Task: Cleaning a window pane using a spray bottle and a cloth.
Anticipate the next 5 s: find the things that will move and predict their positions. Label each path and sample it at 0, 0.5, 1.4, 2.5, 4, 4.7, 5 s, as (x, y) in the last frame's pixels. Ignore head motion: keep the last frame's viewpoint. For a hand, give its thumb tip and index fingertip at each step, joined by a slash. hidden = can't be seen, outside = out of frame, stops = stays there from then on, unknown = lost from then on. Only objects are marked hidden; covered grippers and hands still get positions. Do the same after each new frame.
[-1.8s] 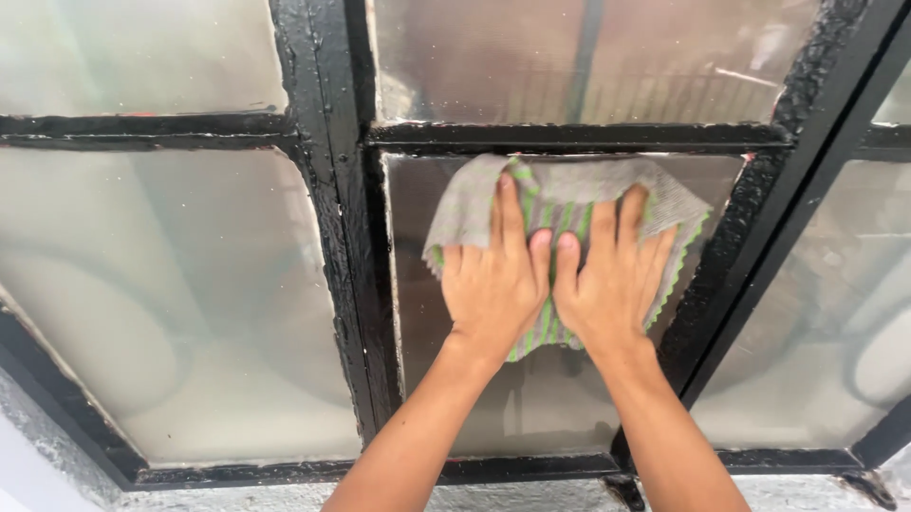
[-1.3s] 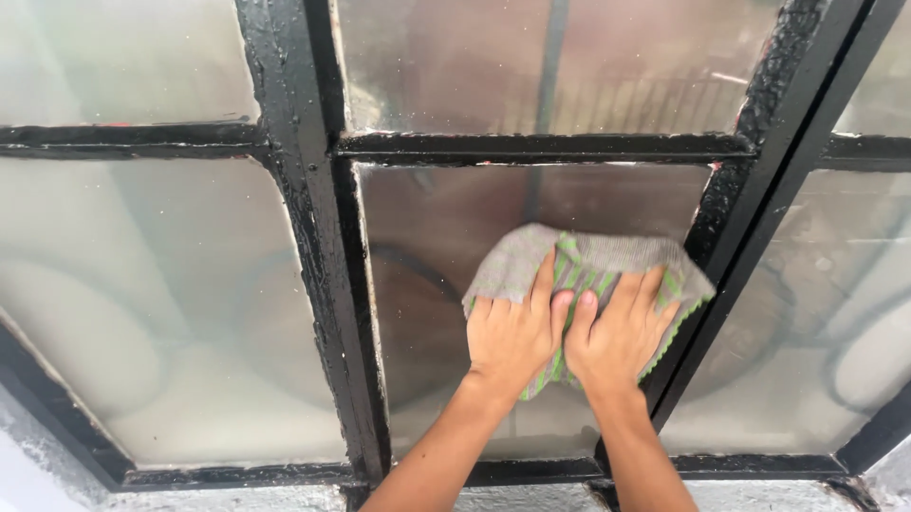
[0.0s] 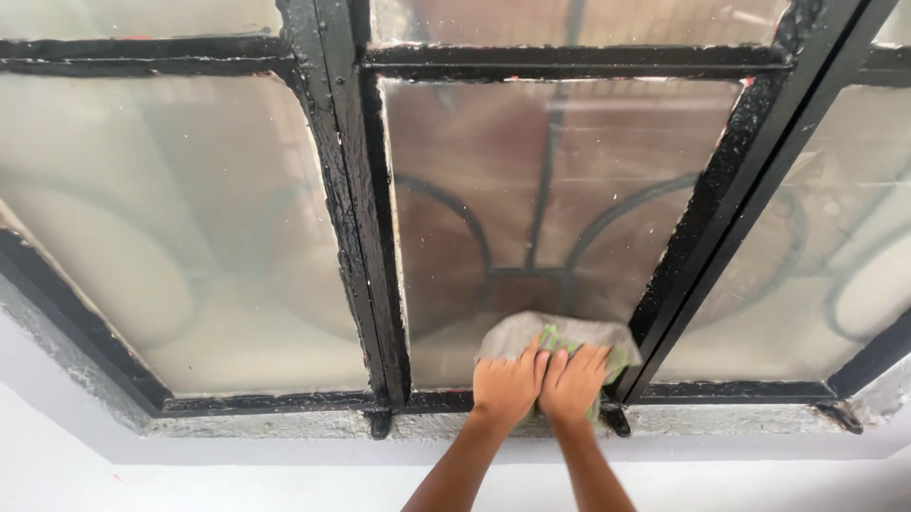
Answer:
green and grey striped cloth: (558, 356) (494, 372) (499, 319) outside hidden hidden hidden
left hand: (542, 357)/(536, 336) (482, 374)/(470, 348) (484, 328)/(464, 299) outside unknown
right hand: (557, 352)/(582, 340) (502, 373)/(537, 353) (495, 320)/(518, 312) outside unknown

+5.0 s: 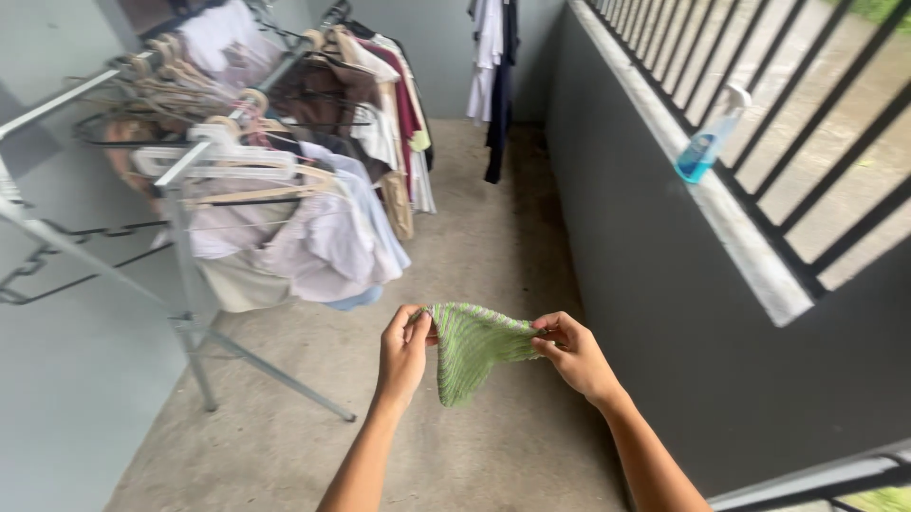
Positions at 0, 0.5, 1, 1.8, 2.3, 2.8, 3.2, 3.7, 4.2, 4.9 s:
green and grey striped cloth: (473, 344) (599, 296) (624, 206) (634, 150) (669, 136) (655, 120) (637, 118) (618, 125) (585, 148) (479, 242)
spray bottle of blue cleaner: (707, 142) (707, 142) (707, 142) (707, 138) (704, 142) (689, 138) (669, 143) (653, 147) (626, 161) (538, 228)
left hand: (426, 313)/(437, 313) (577, 264)/(564, 252) (623, 165)/(608, 155) (663, 111)/(660, 112) (682, 99)/(676, 99) (674, 93)/(670, 91) (650, 86)/(647, 86) (629, 92)/(626, 92) (585, 113)/(581, 114) (455, 203)/(451, 206)
right hand: (534, 338)/(532, 330) (637, 290)/(636, 280) (664, 217)/(669, 213) (715, 130)/(740, 120) (716, 110)/(736, 113) (690, 114)/(697, 93) (667, 106)/(671, 93) (647, 109)/(646, 102) (613, 125)/(609, 117) (518, 204)/(504, 195)

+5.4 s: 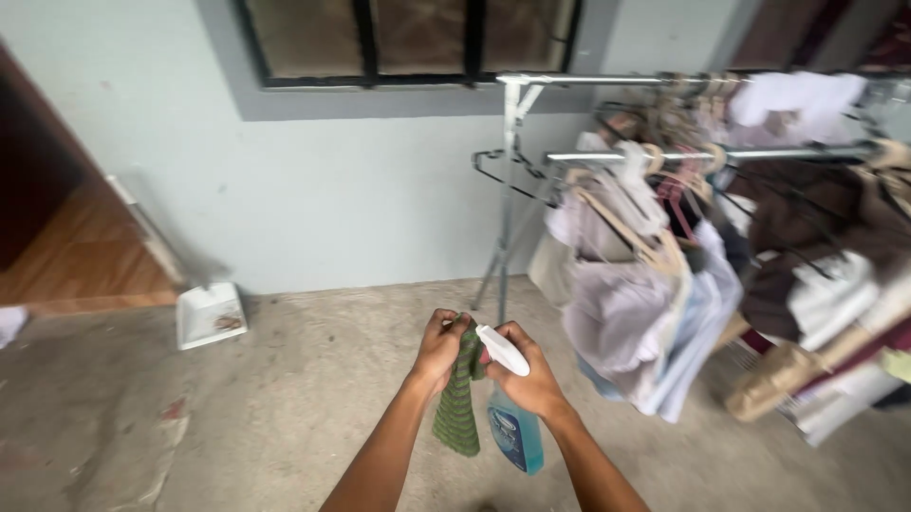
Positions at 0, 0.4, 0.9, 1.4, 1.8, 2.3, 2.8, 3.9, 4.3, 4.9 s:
green and grey striped cloth: (458, 398) (363, 299) (340, 203) (314, 93) (345, 72) (396, 46) (427, 19) (501, 38) (497, 37) (491, 21)
spray bottle of blue cleaner: (512, 412) (413, 291) (374, 186) (340, 93) (370, 69) (414, 43) (446, 33) (509, 45) (507, 42) (498, 41)
left hand: (465, 314)/(462, 319) (362, 232)/(359, 244) (331, 159)/(324, 155) (316, 55)/(308, 61) (352, 28)/(342, 29) (401, 1)/(394, 6) outside outside/(508, 1) outside/(491, 0) outside
right hand: (490, 368)/(490, 350) (393, 245)/(389, 237) (356, 151)/(357, 146) (333, 61)/(335, 58) (368, 36)/(370, 31) (417, 12)/(419, 9) (444, 4)/(446, 2) (521, 9)/(526, 9) (518, 9)/(522, 7) (507, 13)/(512, 10)

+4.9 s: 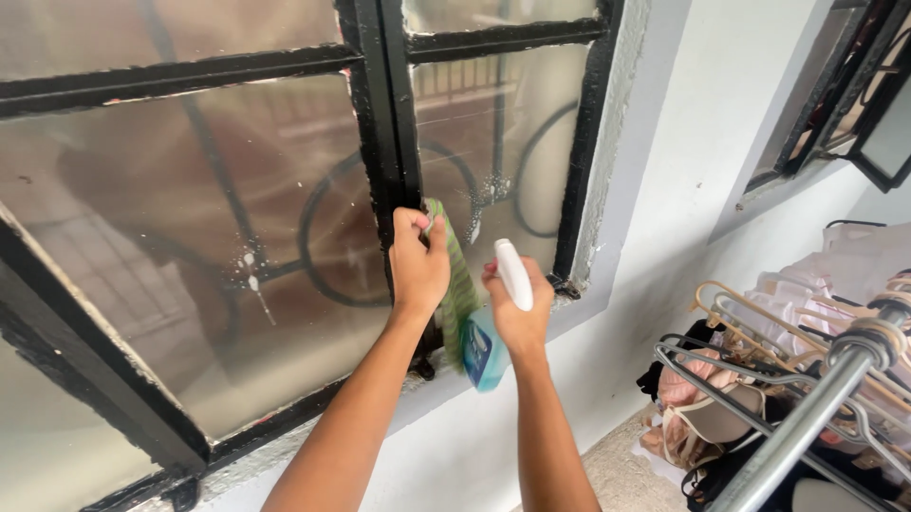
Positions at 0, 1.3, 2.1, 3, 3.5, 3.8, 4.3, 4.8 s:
green and grey striped cloth: (454, 292) (456, 241) (467, 204) (293, 368) outside outside (188, 385) (144, 300)
spray bottle of blue cleaner: (487, 336) (518, 250) (541, 240) (447, 316) (279, 469) (215, 487) (241, 261) (263, 225)
left hand: (439, 218)/(424, 226) (453, 129)/(436, 138) (452, 45)/(436, 61) (285, 209)/(257, 226) (15, 340)/outside outside (98, 160)/(68, 179) (22, 33)/outside
right hand: (488, 274)/(494, 262) (523, 155)/(520, 149) (532, 141)/(534, 134) (396, 218)/(382, 181) (239, 340)/(243, 300) (165, 338)/(173, 306) (168, 99)/(175, 78) (187, 64)/(198, 43)

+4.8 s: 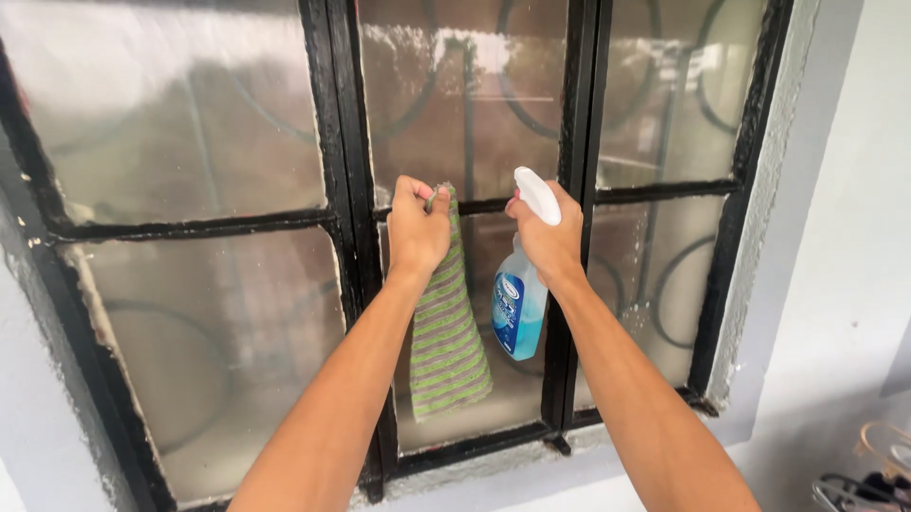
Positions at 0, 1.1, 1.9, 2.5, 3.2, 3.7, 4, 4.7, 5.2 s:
green and grey striped cloth: (446, 320) (680, 291) (635, 336) outside outside hidden hidden hidden hidden
spray bottle of blue cleaner: (521, 287) (730, 280) (703, 331) outside hidden hidden hidden hidden hidden
left hand: (444, 190)/(427, 201) (672, 169)/(654, 179) (648, 228)/(627, 235) (661, 396)/(631, 392) outside unknown
right hand: (511, 206)/(515, 196) (735, 191)/(741, 186) (722, 236)/(724, 226) (716, 455)/(716, 431) unknown

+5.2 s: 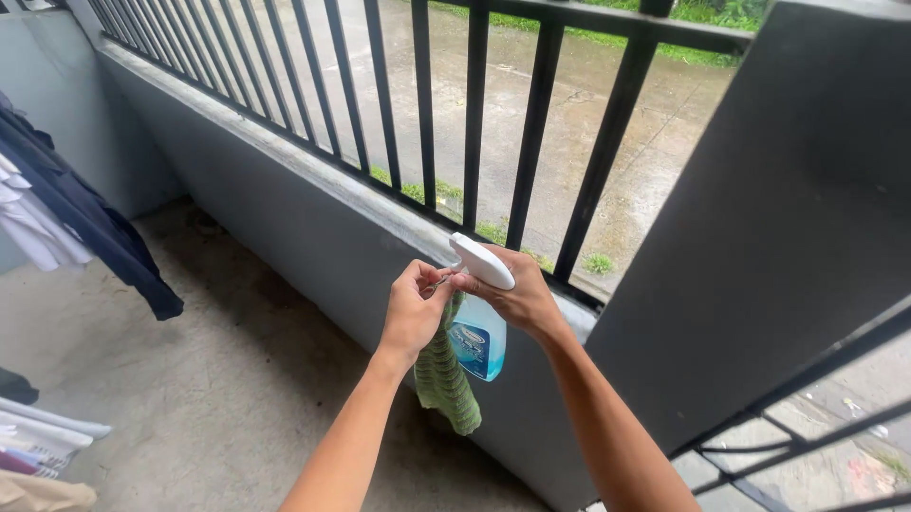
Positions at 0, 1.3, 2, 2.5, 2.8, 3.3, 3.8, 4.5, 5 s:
green and grey striped cloth: (444, 370) (479, 277) (449, 301) (384, 435) (325, 486) outside outside outside hidden
spray bottle of blue cleaner: (478, 327) (512, 258) (506, 255) (506, 255) (506, 255) (506, 255) hidden hidden hidden
left hand: (455, 277)/(444, 283) (503, 227)/(494, 229) (453, 268)/(444, 271) (381, 371)/(372, 376) (281, 458)/(267, 466) outside outside unknown
right hand: (454, 281)/(456, 254) (502, 238)/(515, 215) (511, 268)/(554, 241) (372, 416)/(353, 372) (278, 473)/(299, 454) outside outside outside unknown

